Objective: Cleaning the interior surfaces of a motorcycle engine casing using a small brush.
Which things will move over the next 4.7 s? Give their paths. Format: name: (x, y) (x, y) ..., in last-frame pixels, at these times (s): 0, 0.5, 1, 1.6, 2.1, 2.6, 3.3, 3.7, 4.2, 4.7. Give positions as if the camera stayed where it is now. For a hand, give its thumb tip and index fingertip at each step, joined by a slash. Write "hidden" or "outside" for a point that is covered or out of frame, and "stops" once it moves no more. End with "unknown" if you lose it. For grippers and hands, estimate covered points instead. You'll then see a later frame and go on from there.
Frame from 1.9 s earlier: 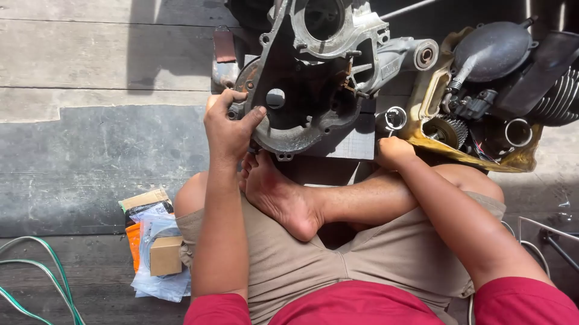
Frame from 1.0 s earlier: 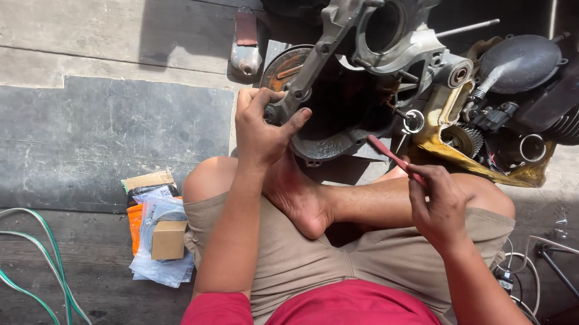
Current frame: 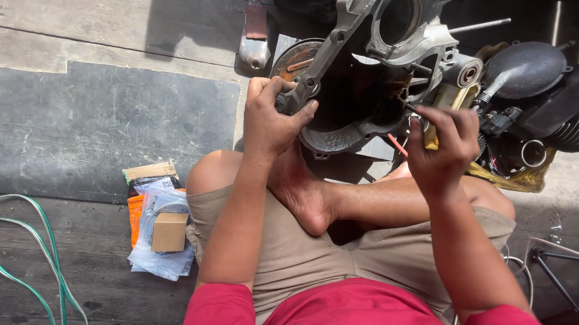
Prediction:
grey metal engine casing: (362, 72) (368, 75) (379, 72) (381, 77) (372, 81) (369, 85) (366, 83) (372, 83) (373, 84) (373, 88)
left hand: (315, 108)/(293, 94) (341, 80)/(318, 71) (336, 88)/(326, 66) (379, 137)/(390, 120) (395, 122)/(378, 128) (386, 125)/(380, 128) (377, 167)/(386, 133) (354, 142)/(322, 70) stops
right hand: (416, 120)/(420, 110) (398, 99)/(401, 99) (406, 100)/(408, 97) (408, 116)/(412, 124) (396, 116)/(421, 101) (397, 116)/(411, 107) (388, 106)/(405, 94) (390, 106)/(413, 93) (433, 131)/(442, 139) (415, 178)/(409, 157)

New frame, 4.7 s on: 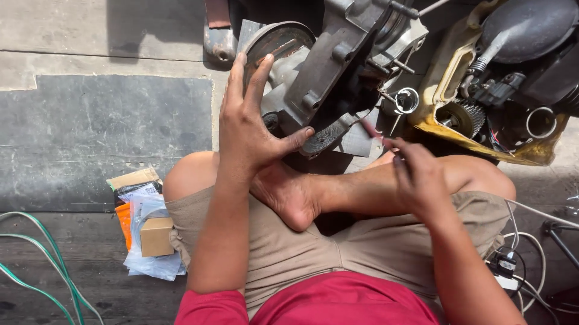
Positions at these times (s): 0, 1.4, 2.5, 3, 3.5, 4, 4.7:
small red-handled brush: (376, 135) (344, 125) (357, 86) (361, 84) (370, 80) (386, 82) (380, 89)
left hand: (315, 132)/(271, 58) (319, 132)/(281, 65) (316, 133)/(277, 64) (316, 131)/(279, 62) (317, 130)/(280, 61) (315, 131)/(276, 63) (313, 133)/(273, 65)
right hand: (398, 163)/(391, 141) (355, 139)/(344, 123) (369, 108)/(364, 87) (376, 106)/(366, 84) (378, 109)/(373, 84) (419, 94)/(403, 75) (398, 112)/(398, 91)

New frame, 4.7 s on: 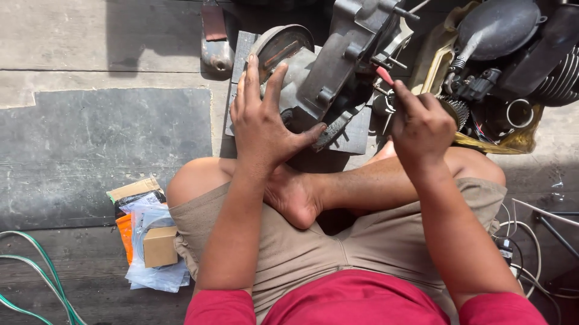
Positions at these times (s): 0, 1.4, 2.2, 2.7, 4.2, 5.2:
grey metal engine casing: (333, 70) (350, 64) (351, 66) (346, 61) (338, 60) (337, 64)
small red-handled brush: (386, 77) hidden hidden hidden (341, 115) (339, 123)
left hand: (324, 128)/(283, 65) (318, 110)/(286, 63) (317, 112)/(285, 63) (312, 111)/(260, 49) (303, 116)/(274, 103) (302, 105)/(275, 90)
right hand: (404, 102)/(401, 82) (339, 95)/(341, 101) (326, 102)/(322, 107) (334, 104)/(331, 109) (357, 130)/(354, 121) (353, 136)/(351, 131)

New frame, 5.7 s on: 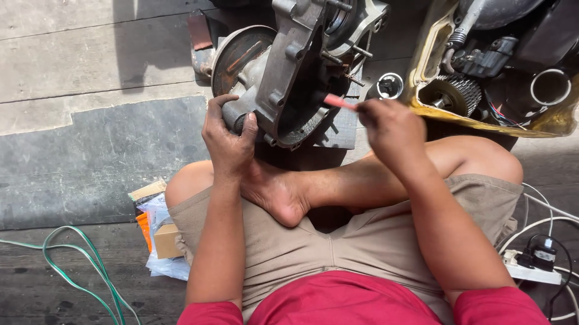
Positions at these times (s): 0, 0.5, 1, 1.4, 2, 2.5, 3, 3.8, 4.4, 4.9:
grey metal engine casing: (291, 63) (301, 63) (301, 61) (302, 63) (302, 66) (292, 69) (291, 67) (285, 71) (278, 64) (291, 66)
small red-handled brush: (338, 102) (359, 94) (380, 78) (399, 64) (356, 57) (346, 80) (349, 84) (311, 94) (347, 72) (366, 84)
left hand: (254, 114)/(237, 98) (265, 128)/(239, 103) (263, 128)/(241, 104) (263, 129)/(241, 104) (265, 128)/(239, 103) (262, 131)/(236, 104) (262, 128)/(235, 103) (256, 131)/(232, 108) (255, 125)/(232, 102) (258, 140)/(235, 111)
right hand: (360, 117)/(362, 111) (381, 106)/(380, 99) (407, 81)/(405, 72) (421, 72)/(420, 62) (372, 83)/(358, 87) (346, 104)/(343, 101) (360, 111)/(350, 101) (351, 114)/(331, 94) (372, 99)/(364, 76) (379, 105)/(378, 83)

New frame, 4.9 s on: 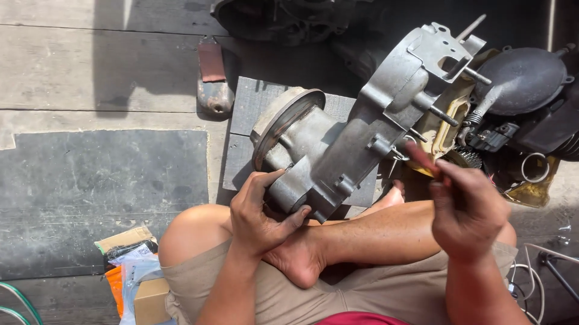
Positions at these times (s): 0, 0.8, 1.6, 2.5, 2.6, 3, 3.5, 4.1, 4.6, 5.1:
grey metal engine casing: (357, 135) (367, 142) (359, 118) (396, 211) (383, 218) (328, 235) (282, 211) (273, 211) (293, 232) (303, 263)
small red-handled brush: (423, 160) (395, 177) (418, 117) (539, 186) (522, 190) (469, 165) (410, 134) (388, 146) (383, 225) (422, 247)
left hand: (309, 207)/(284, 173) (319, 210)/(287, 160) (335, 171)/(348, 121) (298, 250)/(306, 178) (280, 261)/(285, 187) (226, 269)/(237, 223) (181, 233)/(186, 197) (169, 229)/(177, 201) (187, 274)/(190, 223) (216, 320)/(215, 262)
right hand: (434, 182)/(441, 165) (417, 196)/(413, 187) (412, 124)/(391, 109) (506, 210)/(487, 179) (491, 212)/(470, 181) (451, 197)/(419, 169) (400, 163)/(376, 144) (383, 185)/(370, 157) (386, 238)/(385, 203) (402, 253)/(397, 217)

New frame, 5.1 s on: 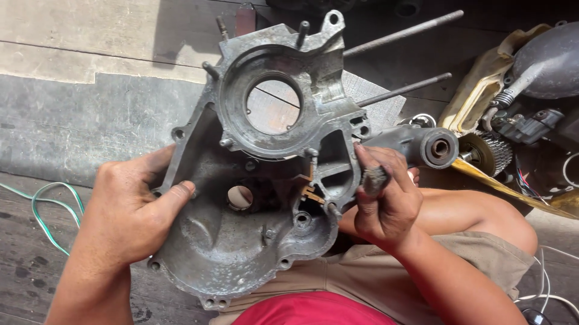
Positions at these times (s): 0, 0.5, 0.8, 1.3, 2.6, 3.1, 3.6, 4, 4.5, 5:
grey metal engine casing: (258, 167) (273, 185) (272, 177) (264, 193) (277, 220) (281, 209) (278, 207) stops
small red-handled brush: (375, 181) (436, 236) (425, 212) (405, 134) (396, 192) (415, 173) (345, 155) (293, 146) (269, 173) (332, 205)
left hand: (180, 192)/(191, 151) (193, 207)/(208, 161) (196, 188)/(209, 137) (190, 210)/(204, 160) (208, 241)/(219, 187) (204, 229)/(216, 177) (200, 229)/(214, 177) (204, 221)/(216, 173) stops
right hand: (353, 183)/(355, 149) (419, 184)/(415, 162) (389, 156)/(390, 116) (419, 156)/(425, 88) (443, 210)/(427, 189) (452, 185)/(451, 170) (373, 166)/(364, 163) (346, 160)/(317, 149) (324, 209)/(294, 176) (400, 230)/(361, 202)

